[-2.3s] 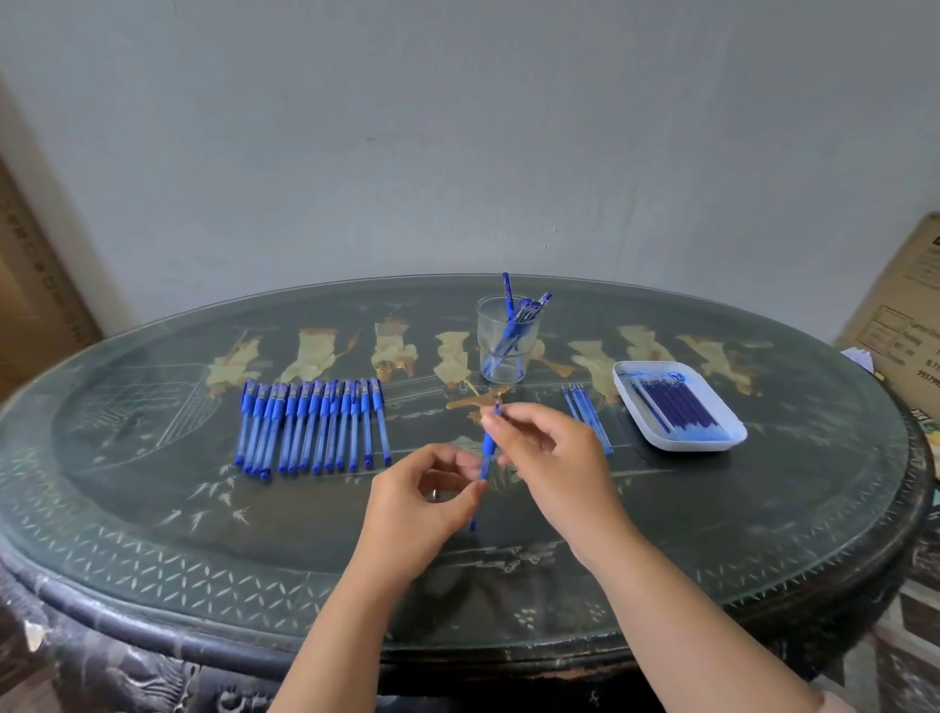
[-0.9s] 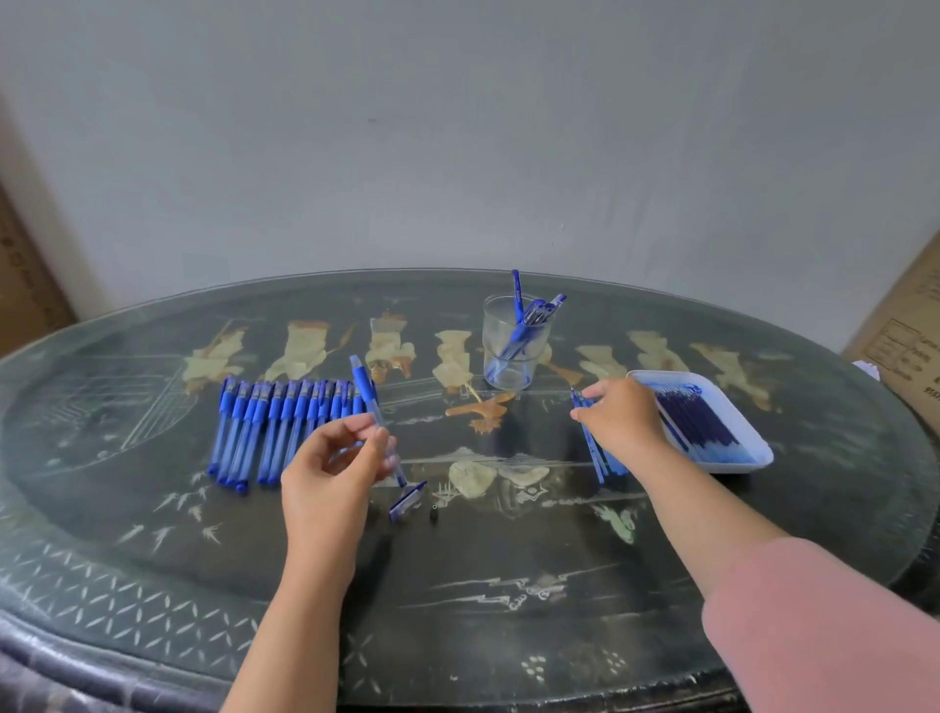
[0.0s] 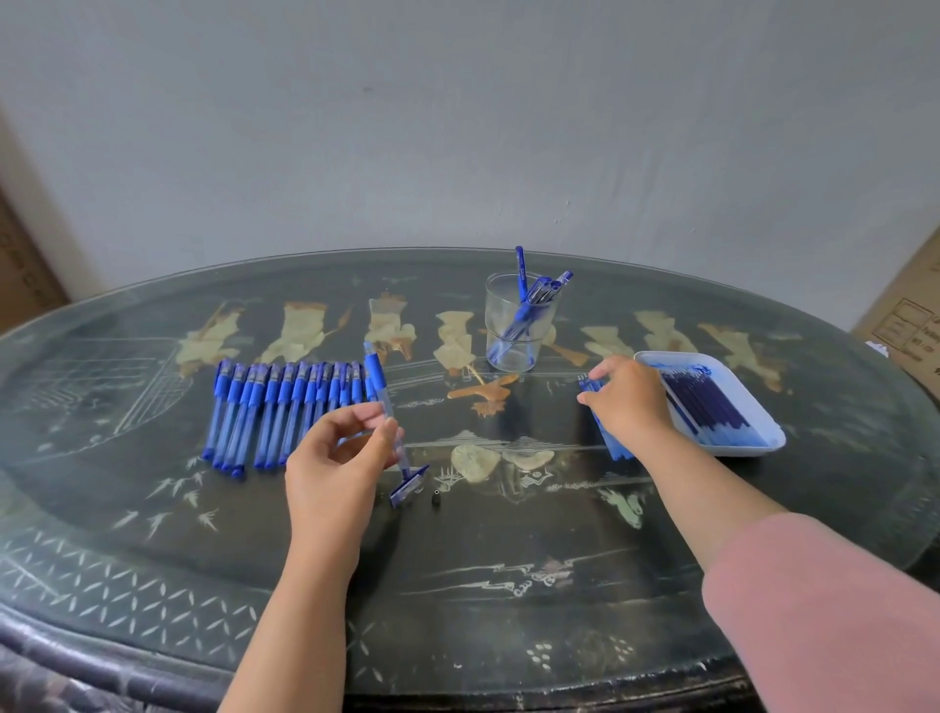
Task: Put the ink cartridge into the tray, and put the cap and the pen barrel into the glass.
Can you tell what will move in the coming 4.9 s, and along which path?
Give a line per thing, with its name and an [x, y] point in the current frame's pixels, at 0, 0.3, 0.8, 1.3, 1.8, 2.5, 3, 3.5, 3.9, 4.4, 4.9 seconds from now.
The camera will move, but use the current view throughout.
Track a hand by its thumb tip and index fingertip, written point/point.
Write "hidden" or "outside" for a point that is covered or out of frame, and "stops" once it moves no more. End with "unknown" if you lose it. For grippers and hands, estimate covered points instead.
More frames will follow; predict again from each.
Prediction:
blue-grip pen barrel: [388, 410] [390, 420] [399, 418] [406, 421] [414, 430] [413, 434] [410, 429] [411, 436] [376, 433] [388, 444] [404, 455]
dark blue ink cartridge: hidden hidden [673, 395] [658, 325] [469, 280] [461, 280] [419, 314] [415, 391] hidden hidden hidden
small metal pen tip: [436, 500] [436, 500] [436, 500] [436, 500] [436, 500] [436, 500] [436, 500] [436, 500] [436, 500] [446, 407] [417, 369]
left hand: [390, 427]/[382, 414] [390, 427]/[384, 415] [406, 436]/[396, 420] [412, 444]/[403, 426] [418, 450]/[414, 430] [418, 451]/[414, 431] [409, 449]/[406, 425] [413, 450]/[410, 425] [380, 459]/[370, 440] [388, 472]/[381, 450] [406, 481]/[401, 459]
right hand: [582, 396]/[591, 381] [590, 379]/[598, 374] [699, 419]/[703, 420] [668, 349]/[668, 333] [452, 304]/[442, 297] [447, 307]/[440, 297] [408, 358]/[403, 357] [411, 375]/[406, 365] [452, 489]/[451, 477] [449, 420]/[443, 419] [428, 372]/[408, 360]

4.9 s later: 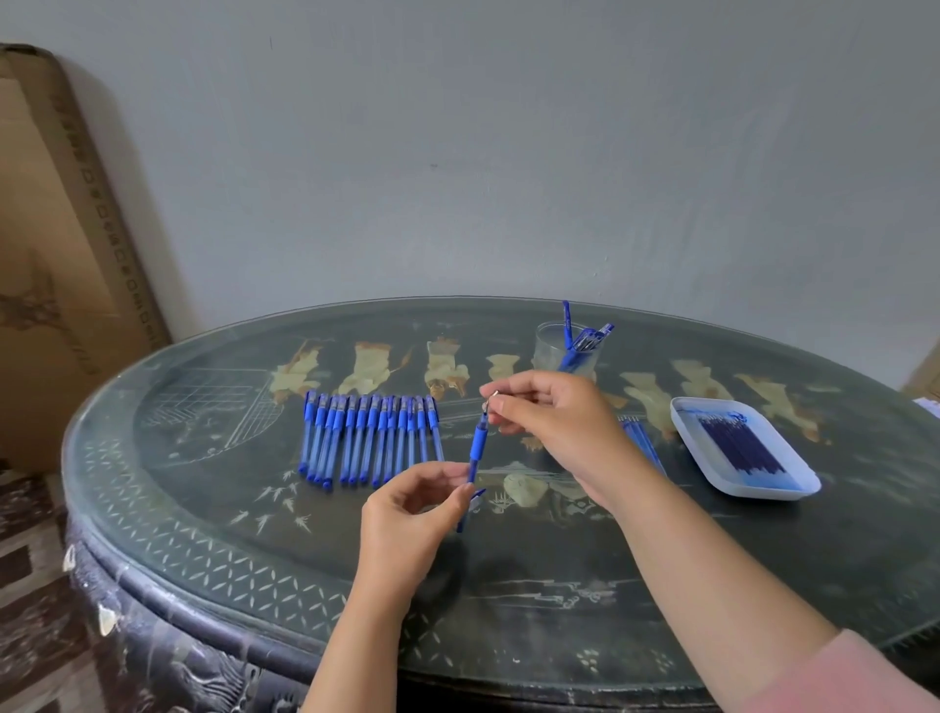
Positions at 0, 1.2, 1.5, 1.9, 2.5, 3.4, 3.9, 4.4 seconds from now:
blue-grip pen barrel: [472, 473] [473, 481] [473, 480] [472, 477] [475, 479] [477, 483] [451, 469] [464, 475]
clear and blue pen cap: [473, 501] [473, 501] [473, 501] [473, 501] [473, 501] [473, 501] [473, 501] [502, 466]
small metal pen tip: [488, 401] [478, 413] [478, 409] [476, 413] [483, 409] [481, 419] [440, 398] [464, 406]
left hand: [472, 496]/[469, 477] [468, 500]/[473, 474] [468, 500]/[474, 473] [467, 500]/[472, 473] [471, 501]/[476, 475] [472, 504]/[477, 476] [449, 485]/[452, 463] [461, 493]/[466, 470]
right hand: [496, 404]/[481, 394] [480, 409]/[464, 401] [469, 417]/[475, 404] [477, 410]/[467, 399] [466, 412]/[481, 412] [479, 416]/[468, 419] [488, 494]/[470, 463] [503, 484]/[496, 459]

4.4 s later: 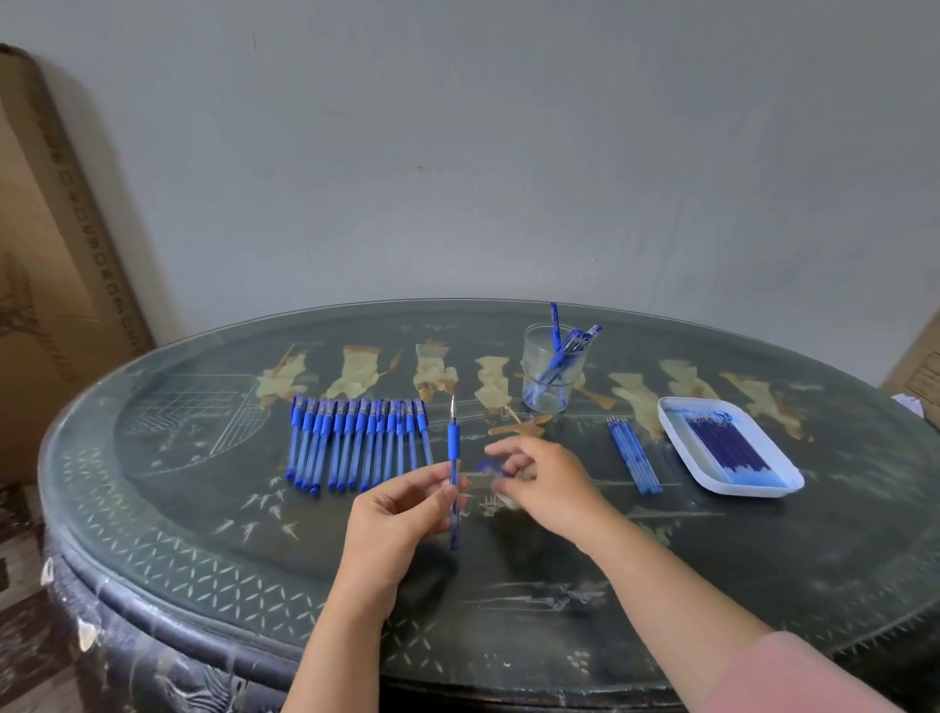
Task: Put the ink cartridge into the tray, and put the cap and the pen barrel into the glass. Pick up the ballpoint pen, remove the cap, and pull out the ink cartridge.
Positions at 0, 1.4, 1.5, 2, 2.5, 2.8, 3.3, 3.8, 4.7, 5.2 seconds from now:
blue-grip pen barrel: [454, 478] [464, 480] [465, 480] [535, 389] [566, 326] [553, 355] [552, 365] stops
blue-grip pen barrel: [426, 442] [426, 442] [426, 442] [426, 442] [426, 442] [426, 442] [426, 442] [425, 440] [543, 488] [562, 529]
clear and blue pen cap: [492, 469] [470, 416] [470, 416] [568, 346] [597, 281] [573, 322] [570, 338] stops
clear and blue pen cap: [419, 410] [419, 410] [419, 410] [419, 410] [419, 410] [419, 410] [419, 410] [417, 408] [492, 467] [507, 519]
left hand: [451, 497]/[456, 473] [458, 503]/[461, 478] [459, 504]/[462, 477] [402, 454]/[407, 436] [341, 442]/[344, 430] [344, 438]/[350, 427] [354, 440]/[357, 430] [357, 443]/[362, 433] [456, 469]/[455, 453] [516, 532]/[524, 510]
right hand: [493, 486]/[486, 461] [465, 430]/[476, 440] [465, 429]/[476, 439] [561, 356]/[558, 361] [591, 287]/[594, 291] [566, 320]/[573, 329] [561, 332]/[568, 311] [426, 442]/[438, 444] [563, 505]/[559, 504] [555, 538]/[545, 520]

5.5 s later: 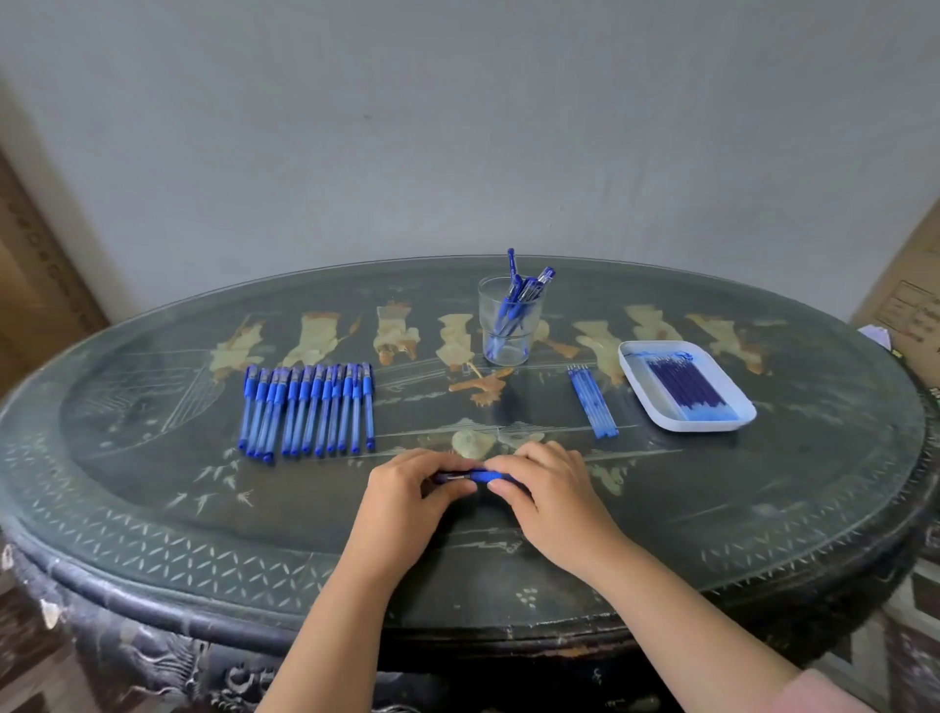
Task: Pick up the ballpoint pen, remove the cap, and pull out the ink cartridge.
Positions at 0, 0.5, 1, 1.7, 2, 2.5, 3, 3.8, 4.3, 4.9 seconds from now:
blue-grip pen barrel: [502, 478] [511, 477] [543, 460] [533, 462] [532, 462] stops
small metal pen tip: hidden hidden [488, 456] [479, 461] [476, 460] [468, 470] [467, 464] [469, 460] [466, 462] [445, 456]
left hand: [473, 490]/[477, 462] [464, 467]/[463, 498] [434, 441]/[446, 487] [459, 482]/[453, 450] [465, 482]/[472, 447] [465, 462]/[457, 480] [458, 470]/[465, 462] [469, 462]/[465, 443] [476, 477]/[467, 438] [439, 454]/[441, 457]
right hand: [494, 478]/[484, 476] [502, 472]/[499, 482] [523, 461]/[518, 466] [516, 466]/[506, 463] [516, 464]/[505, 462] [504, 473]/[497, 473] [501, 470]/[495, 468] stops

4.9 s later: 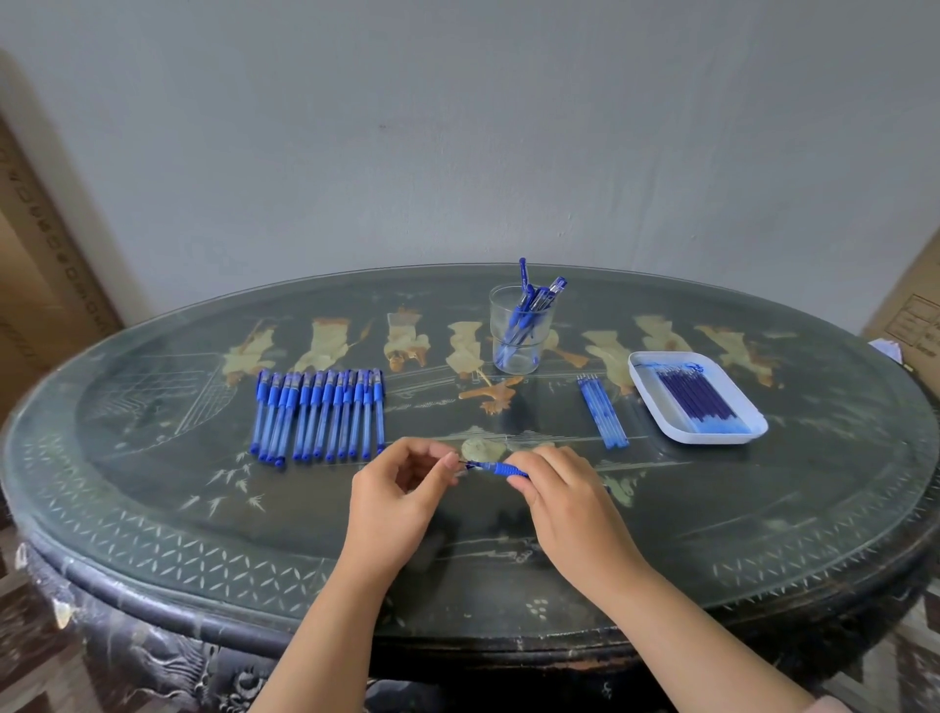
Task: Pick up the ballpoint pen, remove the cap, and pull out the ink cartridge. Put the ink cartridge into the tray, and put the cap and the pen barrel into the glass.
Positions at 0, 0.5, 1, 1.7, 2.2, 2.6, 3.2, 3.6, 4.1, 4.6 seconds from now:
blue-grip pen barrel: [538, 475] [543, 471] [542, 471] [482, 470] [446, 443] [404, 421] [407, 421] [410, 423] stops
used blue ink cartridge: hidden hidden hidden [483, 428] [597, 281] [588, 389] [585, 410] [584, 411] stops
small metal pen tip: [457, 465] [460, 480] hidden hidden hidden [453, 486] stops
left hand: [451, 462]/[453, 465] [461, 489]/[463, 478] [465, 493]/[457, 471] [496, 483]/[482, 468] [457, 456]/[446, 441] [412, 425]/[403, 414] [415, 425]/[406, 416] [418, 425]/[409, 417] [421, 430]/[412, 420] [426, 435]/[416, 424]
right hand: [516, 478]/[510, 470] [527, 470]/[521, 465] [526, 467]/[520, 461] [486, 396]/[476, 402] [628, 262]/[623, 232] [585, 370]/[588, 376] [580, 398]/[587, 398] [580, 386]/[587, 385] [697, 408]/[702, 403] [692, 396]/[700, 402]

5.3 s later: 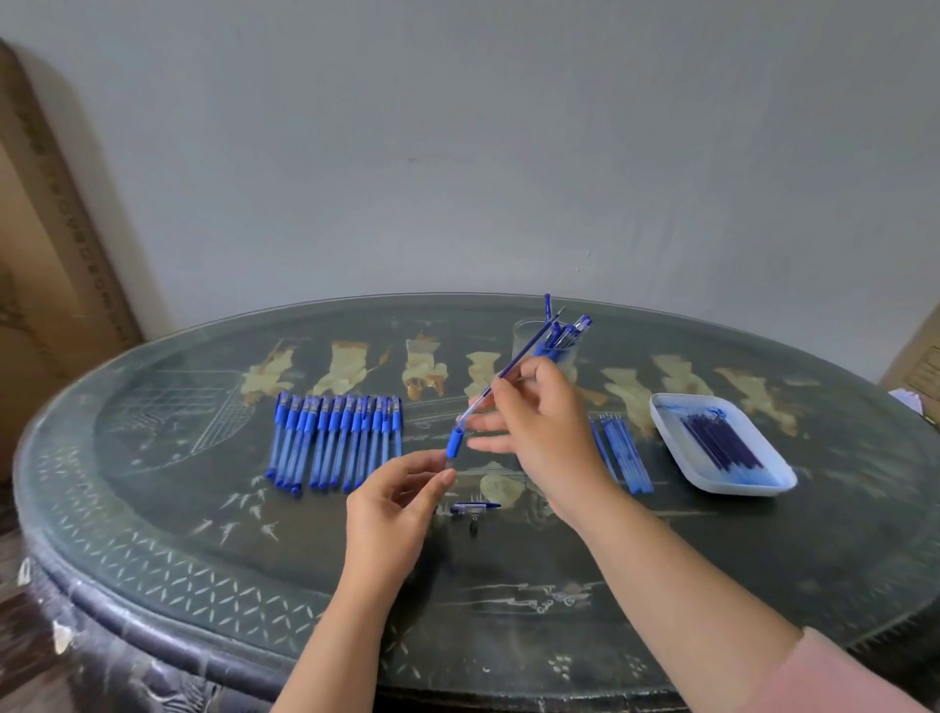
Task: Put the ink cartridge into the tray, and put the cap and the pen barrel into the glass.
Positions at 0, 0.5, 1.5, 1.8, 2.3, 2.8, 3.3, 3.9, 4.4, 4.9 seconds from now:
dark blue ink cartridge: [510, 366] [469, 375] hidden hidden hidden hidden hidden hidden hidden hidden
small metal pen tip: [473, 526] [473, 526] [492, 400] [461, 394] [455, 412] [455, 413] [453, 409] [448, 405] [450, 409] [433, 404]
left hand: [450, 482]/[447, 460] [449, 480]/[447, 457] [448, 478]/[446, 456] [449, 479]/[447, 457] [448, 478]/[445, 456] [448, 479]/[446, 455] [447, 477]/[443, 455] [443, 478]/[443, 456] [443, 479]/[444, 458] [432, 474]/[438, 455]
right hand: [498, 386]/[497, 390] [461, 413]/[468, 416] [484, 408]/[488, 403] [464, 397]/[455, 388] [454, 413]/[448, 408] [447, 420]/[445, 414] [445, 411]/[457, 402] [443, 409]/[447, 398] [453, 409]/[434, 403] [472, 463]/[461, 447]

